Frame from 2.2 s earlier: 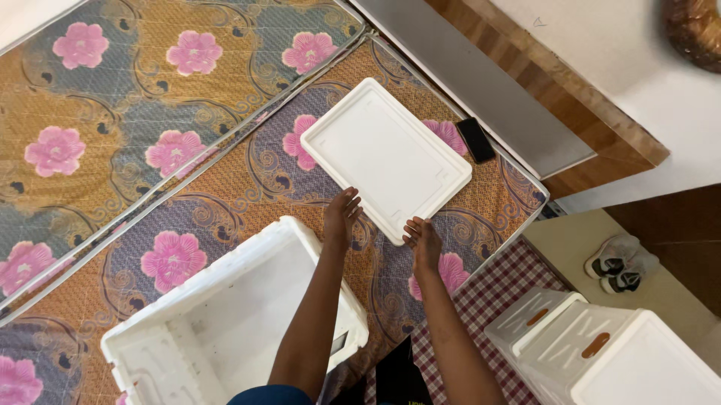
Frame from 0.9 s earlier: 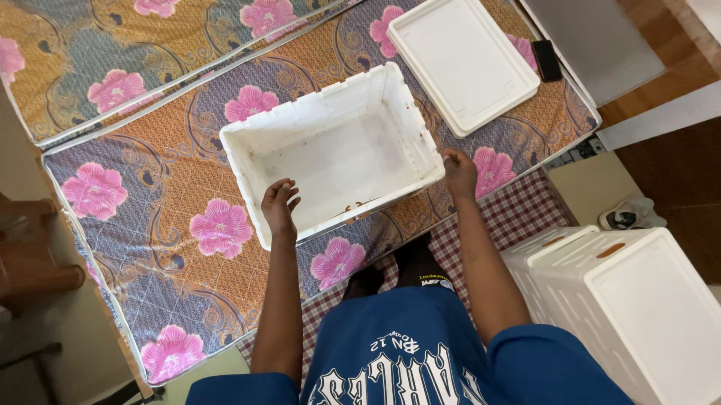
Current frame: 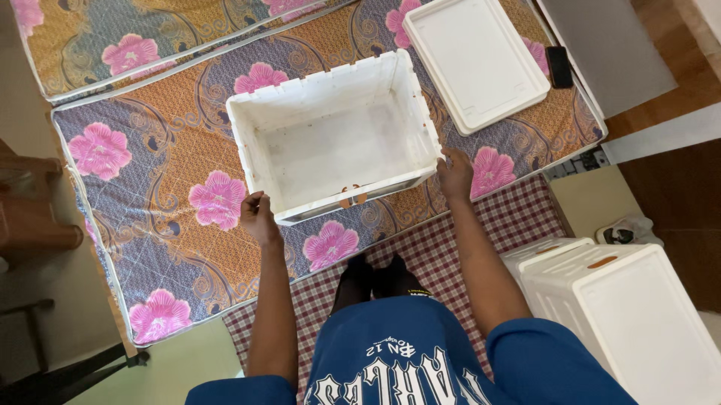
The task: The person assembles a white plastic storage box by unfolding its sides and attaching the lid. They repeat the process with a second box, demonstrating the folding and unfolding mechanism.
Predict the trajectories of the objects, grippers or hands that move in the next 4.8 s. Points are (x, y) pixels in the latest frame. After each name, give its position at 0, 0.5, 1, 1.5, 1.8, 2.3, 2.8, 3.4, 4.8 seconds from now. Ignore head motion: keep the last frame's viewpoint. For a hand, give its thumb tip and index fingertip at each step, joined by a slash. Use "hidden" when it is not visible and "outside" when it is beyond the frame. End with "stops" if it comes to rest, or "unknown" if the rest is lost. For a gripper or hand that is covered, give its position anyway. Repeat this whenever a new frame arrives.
white foldable plastic storage box with orange handles: (336, 143) (335, 144) (334, 146) (333, 144) (334, 144) (335, 145) (333, 142) (335, 148) (343, 156)
left hand: (265, 196)/(261, 194) (271, 209)/(250, 206) (268, 216)/(247, 209) (264, 212)/(257, 202) (267, 213)/(256, 202) (268, 211)/(261, 201) (269, 210)/(256, 199) (270, 215)/(257, 204) (273, 219)/(256, 209)
right hand: (441, 160)/(444, 151) (430, 167)/(435, 156) (427, 173)/(431, 164) (427, 171)/(435, 158) (431, 168)/(439, 156) (434, 167)/(438, 156) (437, 166)/(438, 156) (434, 171)/(437, 162) (387, 140)/(390, 126)

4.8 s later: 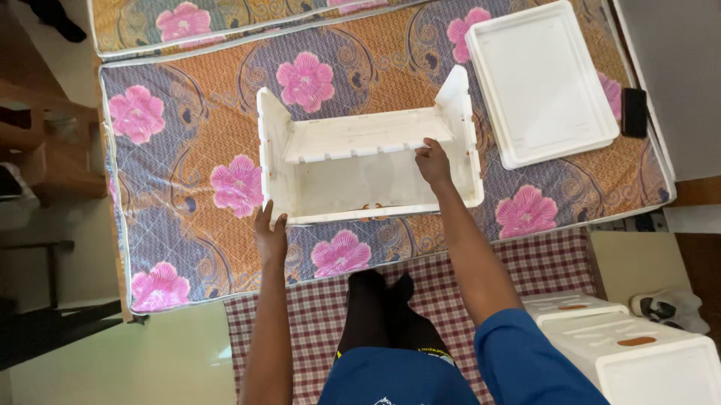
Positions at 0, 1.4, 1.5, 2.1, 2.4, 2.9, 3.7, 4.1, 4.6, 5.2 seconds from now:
white foldable plastic storage box with orange handles: (370, 163) (371, 154) (371, 153) (363, 148) stops
left hand: (284, 218)/(270, 204) (286, 190)/(278, 182) (287, 192)/(279, 180) (287, 180)/(279, 169) (286, 174)/(281, 162) (293, 181)/(280, 157) (273, 178)/(257, 154) (274, 181)/(259, 161) stops
right hand: (419, 156)/(425, 142) (410, 140)/(418, 120) (411, 138)/(419, 119) (407, 129)/(414, 107) (412, 132)/(414, 107) (409, 131)/(411, 106) (405, 138)/(409, 108) (403, 138)/(411, 106) (403, 143)/(414, 111) (402, 159)/(414, 135)

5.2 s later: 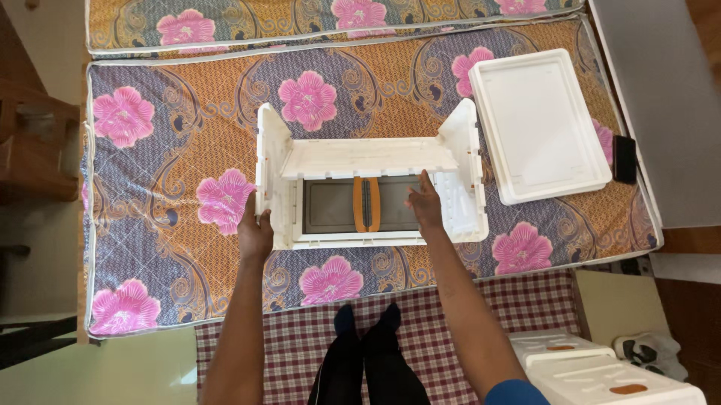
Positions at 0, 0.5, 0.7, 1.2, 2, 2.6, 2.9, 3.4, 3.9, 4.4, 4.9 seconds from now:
white foldable plastic storage box with orange handles: (371, 186) (368, 187) (368, 189) (364, 193) (362, 189) (355, 190) (355, 188) (358, 188) (358, 189) (360, 193) (351, 190)
left hand: (266, 212)/(253, 192) (265, 213)/(250, 193) (265, 212)/(250, 190) (265, 211)/(252, 189) (267, 208)/(262, 209) (265, 208)/(263, 215) (263, 208)/(262, 215) (268, 206)/(265, 212) (270, 205)/(265, 210) (291, 209)/(283, 208) (290, 211)/(289, 208)
right hand: (410, 197)/(424, 172) (423, 199)/(419, 193) (423, 208)/(417, 204) (468, 222)/(465, 213) (448, 225)/(454, 213) (399, 230)/(414, 217) (385, 233)/(399, 220) (370, 233)/(383, 221) (371, 235)/(384, 221) (314, 246)/(321, 225) (304, 244)/(306, 231)

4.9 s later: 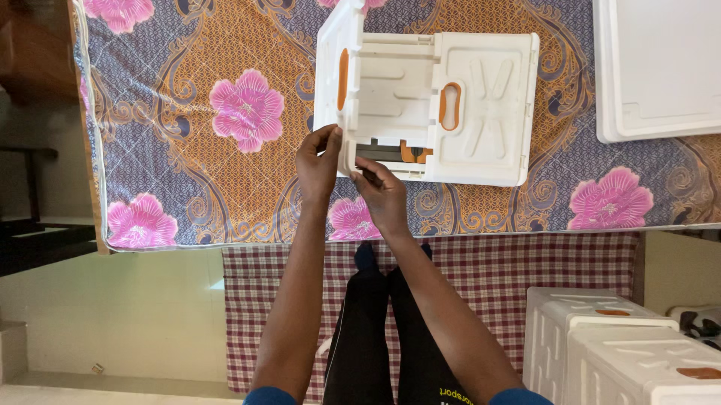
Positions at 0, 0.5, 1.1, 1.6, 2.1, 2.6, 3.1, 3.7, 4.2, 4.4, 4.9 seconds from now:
white foldable plastic storage box with orange handles: (425, 107) (426, 105) (428, 103) (425, 106) (427, 104) (419, 107) (415, 109) (418, 111) (418, 110) (415, 111) (453, 78)
left hand: (337, 131)/(335, 126) (335, 168)/(331, 163) (329, 176)/(314, 169) (321, 178)/(309, 168) (331, 176)/(309, 165) (328, 176)/(312, 161) (322, 179)/(309, 164) (327, 173)/(317, 157) (338, 158)/(322, 147) (336, 160)/(321, 149) (354, 120)/(341, 103)
right hand: (353, 178)/(356, 161) (396, 178)/(398, 167) (412, 182)/(414, 171) (417, 182)/(415, 170) (486, 173)/(515, 158) (484, 171)/(536, 159) (483, 173)/(520, 162) (488, 176)/(512, 159) (493, 162)/(502, 153) (493, 166)/(504, 157) (529, 157)/(544, 150)

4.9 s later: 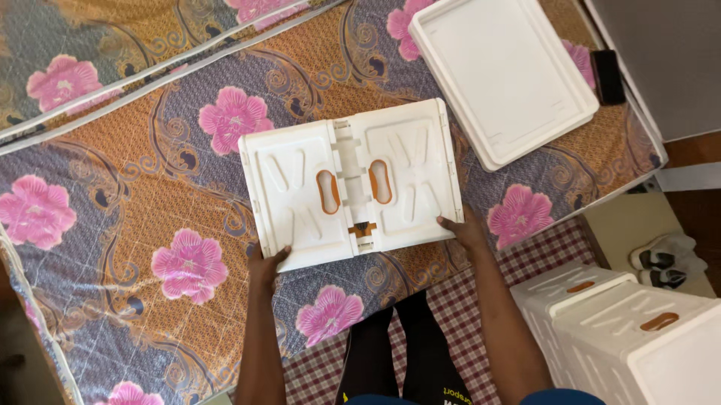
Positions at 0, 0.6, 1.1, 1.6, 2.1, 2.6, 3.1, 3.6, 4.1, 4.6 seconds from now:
white foldable plastic storage box with orange handles: (354, 186) (474, 107) (522, 63) (527, 45) (520, 51) (512, 61) (509, 68) (528, 49) (530, 60) (530, 60)
left hand: (290, 250)/(276, 237) (384, 140)/(369, 118) (431, 55)/(418, 33) (446, 0)/outside outside (437, 11)/outside (431, 26)/(426, 9) (431, 32)/(421, 29) (453, 8)/outside (449, 58)/(470, 34)
right hand: (438, 219)/(448, 206) (551, 181)/(565, 167) (571, 153)/(583, 142) (541, 142)/(557, 140) (525, 141)/(541, 142) (523, 141)/(543, 142) (523, 141)/(545, 143) (557, 119)/(580, 121) (677, 93)/(667, 85) outside

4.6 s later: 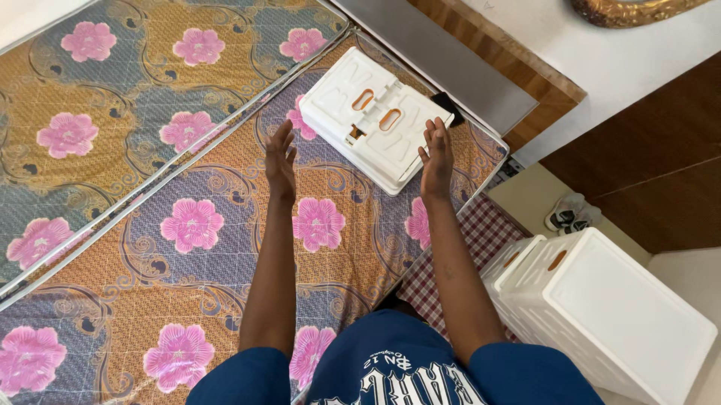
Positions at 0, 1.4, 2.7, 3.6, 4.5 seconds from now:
left hand: (267, 143)/(284, 124) (344, 288)/(376, 249) (410, 371)/(453, 342) outside/(595, 398) outside/(623, 399)
right hand: (440, 133)/(439, 118) (553, 355)/(537, 294) outside outside outside

